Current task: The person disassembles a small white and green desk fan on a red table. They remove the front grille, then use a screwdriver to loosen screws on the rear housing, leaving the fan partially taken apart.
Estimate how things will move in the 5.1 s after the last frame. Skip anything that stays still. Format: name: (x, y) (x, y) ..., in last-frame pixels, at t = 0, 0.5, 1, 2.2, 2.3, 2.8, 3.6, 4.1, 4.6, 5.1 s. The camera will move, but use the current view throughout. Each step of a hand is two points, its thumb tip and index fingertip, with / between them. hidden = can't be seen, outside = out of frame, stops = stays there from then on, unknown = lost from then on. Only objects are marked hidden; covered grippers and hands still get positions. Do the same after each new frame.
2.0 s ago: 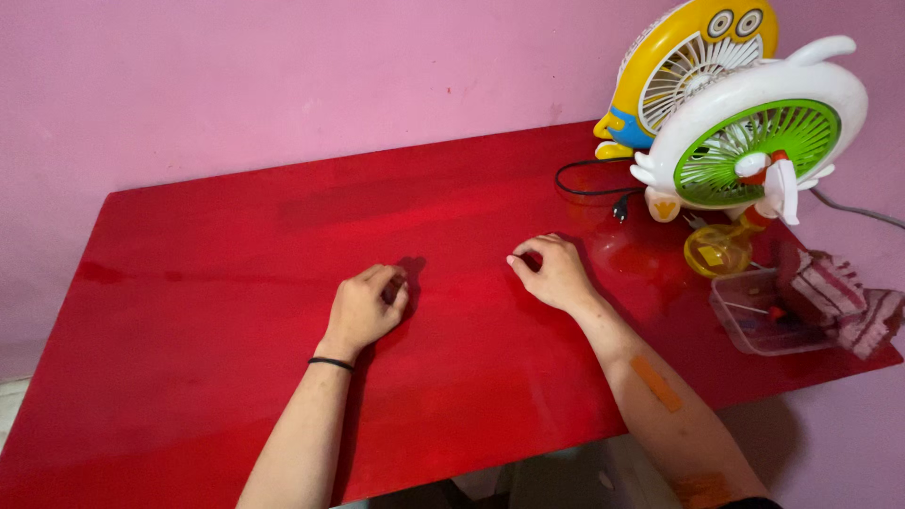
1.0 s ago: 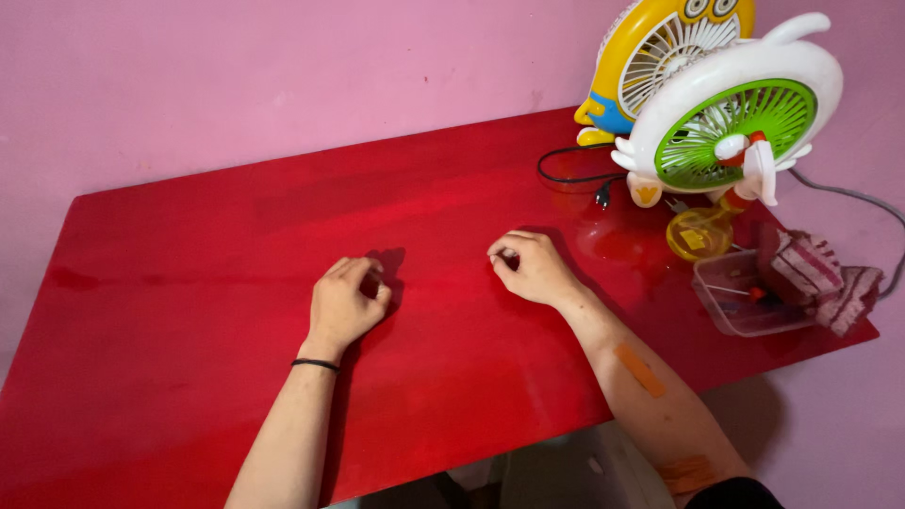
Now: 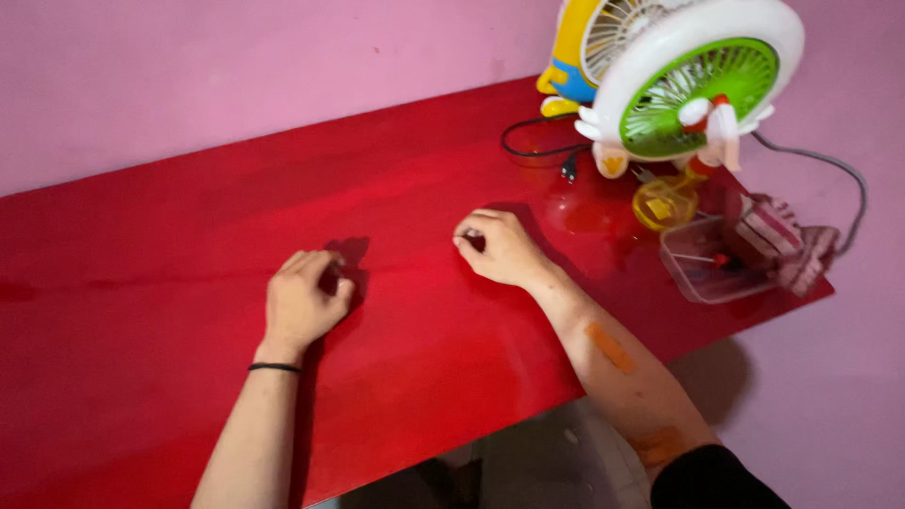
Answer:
clear plastic container: (714, 262) (714, 262) (714, 262) (410, 284) (360, 300) (255, 300) (206, 304) stops
pink striped cloth: (778, 240) (778, 240) (772, 227) (443, 236) (386, 253) (285, 254) (169, 282) (75, 416) (39, 448) (39, 448)
red and black screwdriver: (718, 260) (718, 260) (718, 260) (718, 260) (718, 260) (718, 260) (718, 260) (718, 260) (298, 279) (280, 287)
purple toothbrush: hidden hidden hidden (414, 299) (352, 319) (244, 329) (159, 344) (159, 344) (191, 333) (189, 339)
left hand: (343, 278)/(336, 262) (402, 273)/(404, 258) (673, 280)/(673, 234) (399, 331)/(372, 321) (359, 348)/(329, 329) (266, 349)/(238, 331) (169, 404)/(75, 351) (98, 450)/(61, 411) (271, 326)/(264, 310) (266, 329)/(263, 314)
right hand: (456, 240)/(457, 236) (538, 224)/(543, 215) (763, 244)/(821, 208) (453, 279)/(451, 252) (406, 290)/(401, 259) (316, 285)/(307, 260) (257, 309)/(240, 287) (199, 403)/(178, 386) (311, 288)/(299, 269) (309, 297)/(304, 279)

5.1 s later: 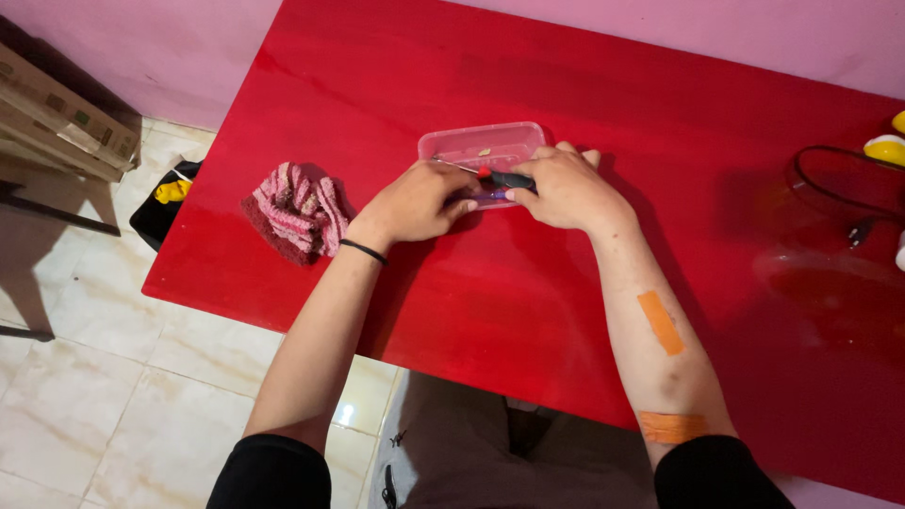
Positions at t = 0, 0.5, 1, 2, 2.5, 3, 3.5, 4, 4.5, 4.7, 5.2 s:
clear plastic container: (484, 163) (484, 163) (484, 163) (484, 163) (484, 163) (509, 173) (647, 272) (674, 277) (687, 312) stops
red and black screwdriver: (491, 174) (493, 181) (505, 180) (492, 256) (490, 270) stops
purple toothbrush: (492, 197) (498, 200) (510, 212) (439, 292) (448, 290) stops
left hand: (473, 207)/(475, 192) (472, 204)/(472, 194) (450, 203)/(453, 191) (415, 260)/(426, 249) (419, 227)/(421, 207) (459, 219)/(453, 194) (572, 303)/(582, 273) (581, 302)/(584, 268) (847, 299)/(867, 254) outside outside
right hand: (514, 198)/(514, 178) (513, 188)/(517, 170) (527, 188)/(529, 179) (506, 282)/(510, 258) (525, 230)/(541, 208) (556, 206)/(564, 196) (680, 317)/(687, 311) (691, 328)/(702, 313) outside outside outside

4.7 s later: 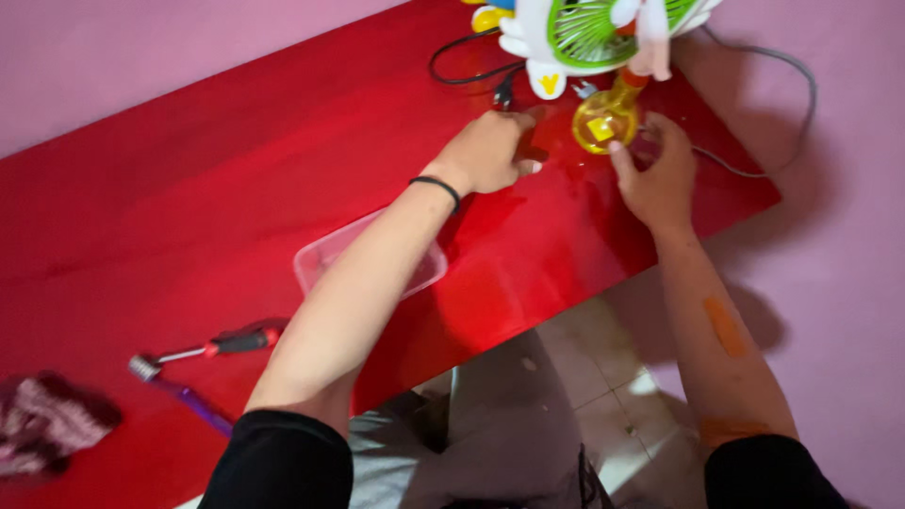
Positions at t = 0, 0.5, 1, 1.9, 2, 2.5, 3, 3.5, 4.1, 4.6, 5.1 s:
white and green desk fan: (608, 28) (608, 28) (608, 28) (608, 28) (608, 28) (608, 28) (608, 28) (616, 27) (597, 32) (563, 24) (299, 63)
yellow spray bottle: (609, 113) (608, 125) (371, 135) (46, 305) (43, 303) outside stops
left hand: (532, 169)/(537, 112) (587, 166)/(592, 96) (364, 194)/(327, 113) (55, 350)/outside (58, 350)/outside (162, 314)/(137, 289) (493, 115)/(470, 46) (547, 57)/outside (535, 53)/(500, 3) (469, 54)/(434, 17) (182, 144)/(111, 117)
right hand: (617, 147)/(650, 116) (597, 161)/(631, 110) (378, 185)/(373, 116) (58, 326)/(38, 292) (54, 326)/(28, 290) (166, 255)/(145, 220) (658, 75)/(692, 54) (645, 106)/(729, 75) (603, 148)/(624, 132) (635, 121)/(639, 113) (428, 92)/(422, 75)

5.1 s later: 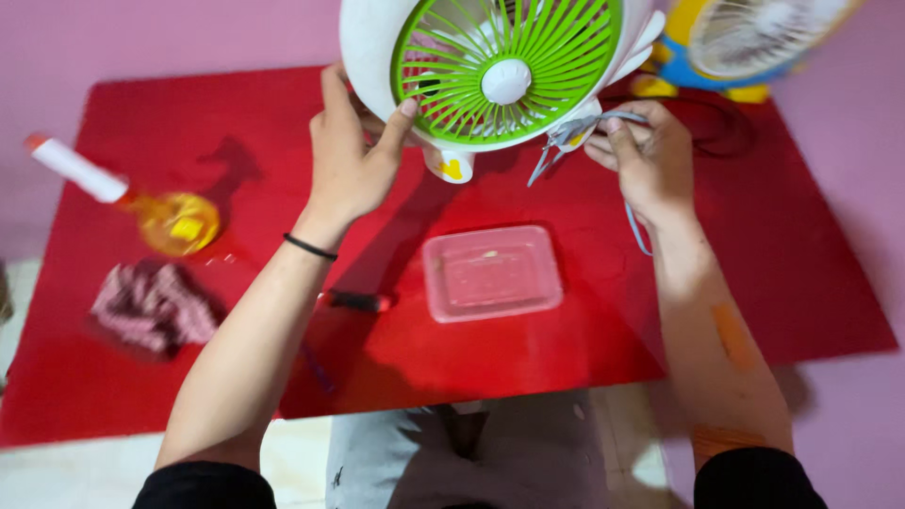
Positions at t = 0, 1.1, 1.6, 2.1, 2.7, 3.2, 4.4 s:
white and green desk fan: (498, 64) (451, 104) (446, 108) (438, 112) (439, 104) (446, 100) (450, 108)
left hand: (407, 105)/(365, 66) (373, 139)/(331, 104) (366, 138)/(328, 91) (369, 145)/(323, 84) (367, 148)/(314, 85) (379, 150)/(331, 101) (369, 140)/(340, 108)
right hand: (613, 124)/(612, 107) (556, 163)/(547, 148) (595, 152)/(601, 154) (595, 142)/(606, 155) (609, 132)/(624, 134) (461, 164)/(466, 129) (427, 150)/(448, 105)

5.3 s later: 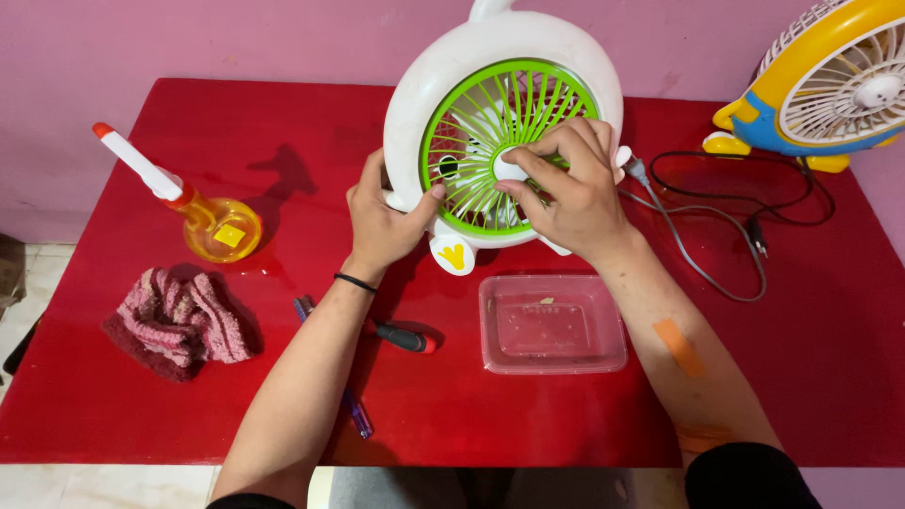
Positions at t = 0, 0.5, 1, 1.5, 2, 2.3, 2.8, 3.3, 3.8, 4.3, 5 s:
left hand: (440, 187)/(407, 144) (437, 185)/(408, 147) (437, 185)/(405, 145) (434, 181)/(403, 146) (431, 183)/(401, 143) (437, 185)/(406, 147) (434, 185)/(407, 146) (434, 185)/(406, 146) (426, 184)/(399, 146) (493, 202)/(499, 147) (519, 182)/(487, 159)
right hand: (498, 192)/(511, 160) (495, 198)/(500, 167) (488, 195)/(506, 165) (490, 196)/(526, 161) (507, 187)/(505, 158) (490, 191)/(530, 157) (499, 201)/(511, 162) (498, 199)/(521, 167) (592, 117)/(624, 63) (588, 110)/(607, 79) (587, 113)/(611, 80)

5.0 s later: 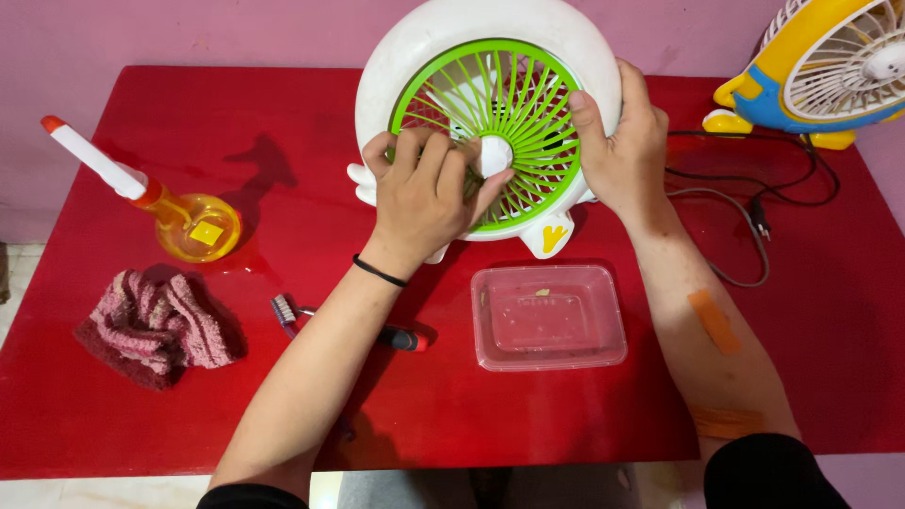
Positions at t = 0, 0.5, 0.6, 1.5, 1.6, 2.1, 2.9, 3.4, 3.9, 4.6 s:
left hand: (504, 170)/(469, 146) (501, 180)/(493, 131) (506, 180)/(480, 139) (501, 192)/(478, 131) (482, 185)/(487, 143) (482, 185)/(482, 144) (491, 207)/(479, 154) (459, 176)/(448, 102) (451, 128)/(380, 41) (462, 129)/(387, 42)
right hand: (572, 96)/(596, 60) (574, 92)/(596, 55) (573, 96)/(597, 59) (565, 100)/(590, 69) (562, 101)/(589, 69) (560, 104)/(587, 69) (555, 106)/(588, 65) (561, 122)/(539, 103) (498, 163)/(552, 93) (516, 145)/(558, 95)

